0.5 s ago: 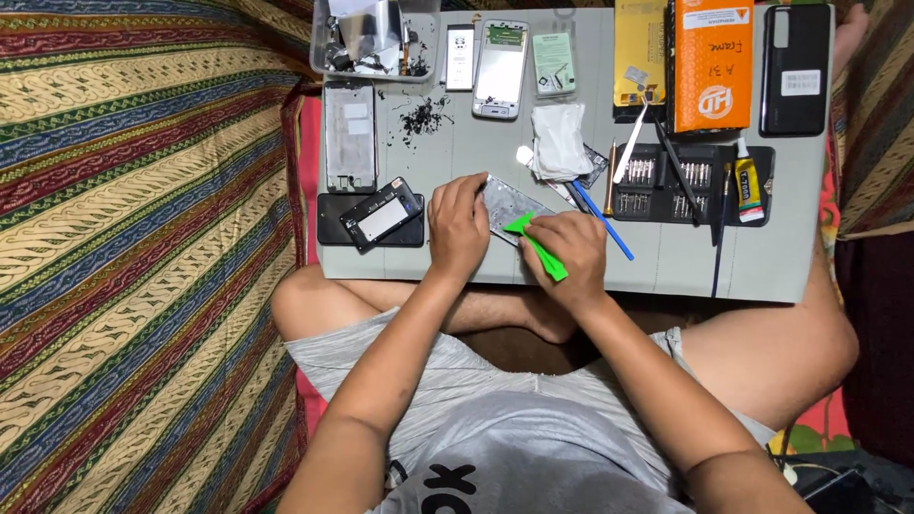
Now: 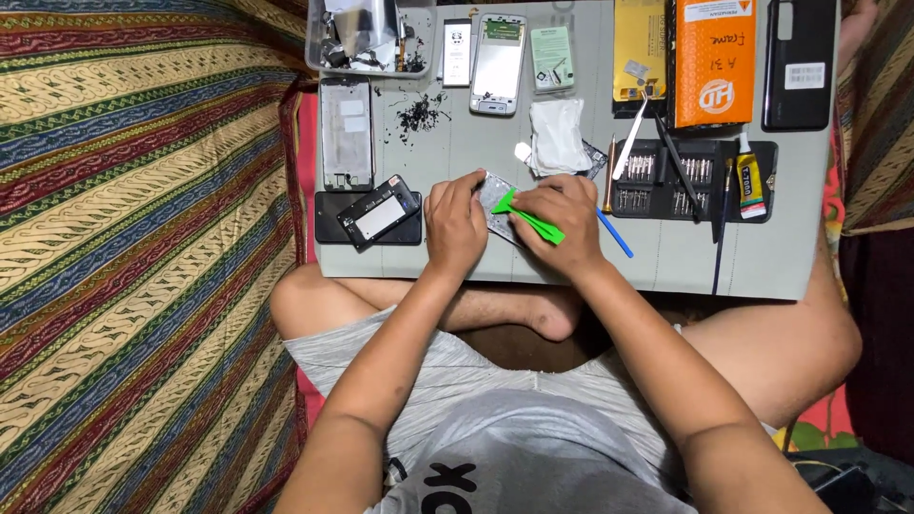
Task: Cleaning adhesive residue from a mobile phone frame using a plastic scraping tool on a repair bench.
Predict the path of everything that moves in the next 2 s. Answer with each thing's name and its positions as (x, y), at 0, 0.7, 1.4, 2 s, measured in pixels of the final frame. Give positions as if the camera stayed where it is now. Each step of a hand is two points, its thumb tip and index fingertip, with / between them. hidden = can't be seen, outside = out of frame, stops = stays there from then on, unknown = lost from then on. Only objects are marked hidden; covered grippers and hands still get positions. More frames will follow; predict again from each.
green plastic scraper: (527, 217) (511, 201) (505, 199) (515, 212)
right hand: (513, 212)/(512, 206) (502, 202)/(498, 195) (497, 203)/(491, 193) (505, 210)/(500, 202)

